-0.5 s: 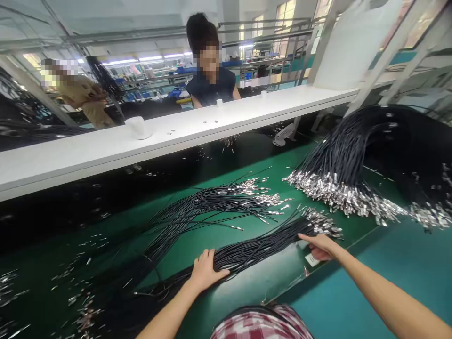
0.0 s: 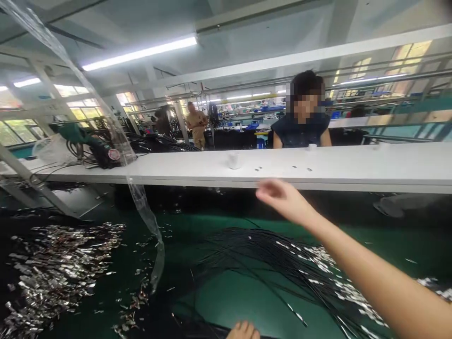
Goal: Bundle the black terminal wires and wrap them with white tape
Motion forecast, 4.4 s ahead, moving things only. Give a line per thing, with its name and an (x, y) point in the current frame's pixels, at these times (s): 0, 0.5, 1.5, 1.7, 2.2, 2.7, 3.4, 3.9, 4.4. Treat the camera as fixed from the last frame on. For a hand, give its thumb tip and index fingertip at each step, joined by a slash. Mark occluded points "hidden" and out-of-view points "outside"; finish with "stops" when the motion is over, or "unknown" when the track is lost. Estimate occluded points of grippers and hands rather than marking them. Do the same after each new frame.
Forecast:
white tape roll: (234, 160) (255, 215) outside outside outside outside outside outside outside
left hand: outside outside/(264, 316) (291, 328)/(292, 332) (292, 332)/(290, 331) outside outside outside outside outside
right hand: (257, 196)/(258, 189) (244, 220)/(247, 196) outside outside outside outside unknown

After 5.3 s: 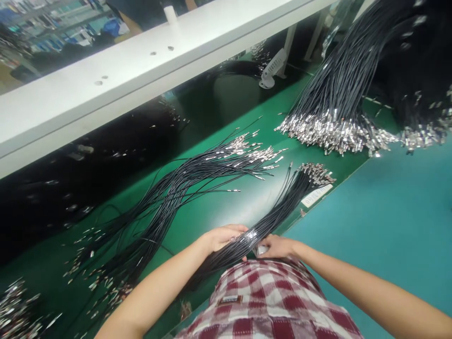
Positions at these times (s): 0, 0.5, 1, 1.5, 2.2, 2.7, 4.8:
thick bundle of black terminal wires: (249, 239) (248, 245) (248, 239) (244, 219) (243, 228) (254, 227) (262, 230)
white tape roll: (262, 250) (246, 217) (231, 202) (266, 238) (254, 236) (242, 217) (273, 241)
left hand: (250, 242)/(252, 239) (247, 235)/(249, 238) (227, 199)/(236, 200) (263, 238)/(265, 222) (255, 227)/(260, 234) (251, 220)/(249, 212) (270, 218)/(264, 228)
right hand: (260, 261)/(258, 251) (240, 221)/(243, 210) (246, 225)/(247, 207) (261, 220)/(254, 222) (251, 231)/(247, 211) (263, 214)/(253, 218) (265, 235)/(264, 231)

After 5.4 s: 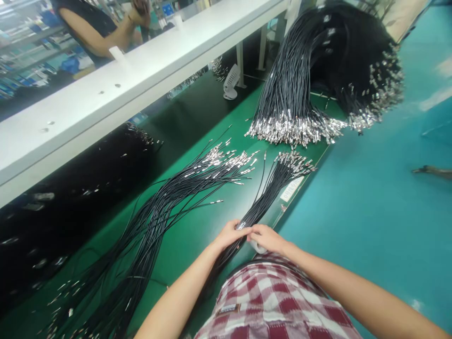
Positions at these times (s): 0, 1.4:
thick bundle of black terminal wires: (243, 226) (237, 214)
left hand: (254, 230)/(245, 232) (244, 221)/(239, 219)
right hand: (251, 237)/(247, 243) (255, 235)/(258, 237)

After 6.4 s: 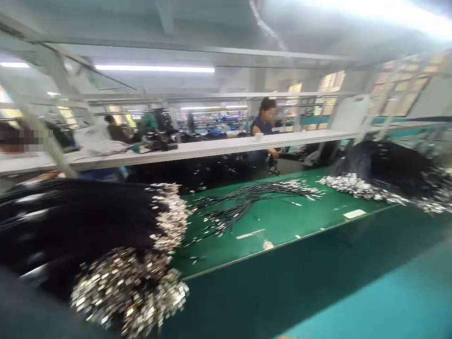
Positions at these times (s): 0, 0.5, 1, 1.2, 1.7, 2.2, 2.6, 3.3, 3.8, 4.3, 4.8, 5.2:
small bunch of black terminal wires: hidden (277, 193) (277, 193) (277, 192) (297, 194) (308, 197) (307, 200) (320, 209) (319, 210) (324, 199) (320, 198) (321, 205)

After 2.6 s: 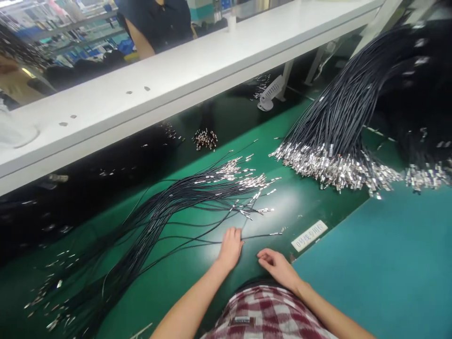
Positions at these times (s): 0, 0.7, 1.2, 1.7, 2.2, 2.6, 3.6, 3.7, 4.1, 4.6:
small bunch of black terminal wires: (233, 241) (240, 292) (240, 288) (245, 279) (239, 280) (246, 272) (243, 273) (243, 273) (240, 280) (249, 274)
left hand: (239, 244)/(241, 236) (237, 297)/(240, 299) (232, 226)/(235, 226) (255, 245)/(253, 247) (268, 256)/(262, 260) (261, 239)/(261, 243) (244, 218)/(244, 220) (244, 216)/(243, 218) (241, 225)/(243, 227) (252, 252)/(255, 256)
right hand: (258, 259)/(257, 257) (264, 250)/(258, 251) (270, 247)/(272, 256) (266, 244)/(264, 243) (271, 244)/(264, 241) (280, 242)/(279, 248) (280, 242)/(280, 246) (280, 241)/(280, 246) (274, 245)/(268, 236) (277, 249)/(272, 254)

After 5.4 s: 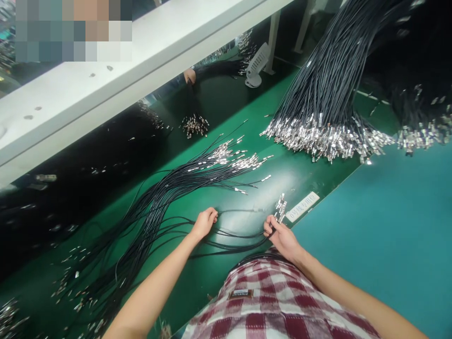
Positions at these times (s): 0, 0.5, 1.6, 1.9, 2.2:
left hand: (217, 212)/(217, 219) (223, 192)/(224, 188) (245, 228)/(245, 234) (216, 229)/(217, 230) (218, 216)/(219, 219)
right hand: (271, 215)/(269, 223) (267, 213)/(265, 220) (266, 221)/(264, 232) (268, 222)/(266, 235) (267, 223)/(266, 236)

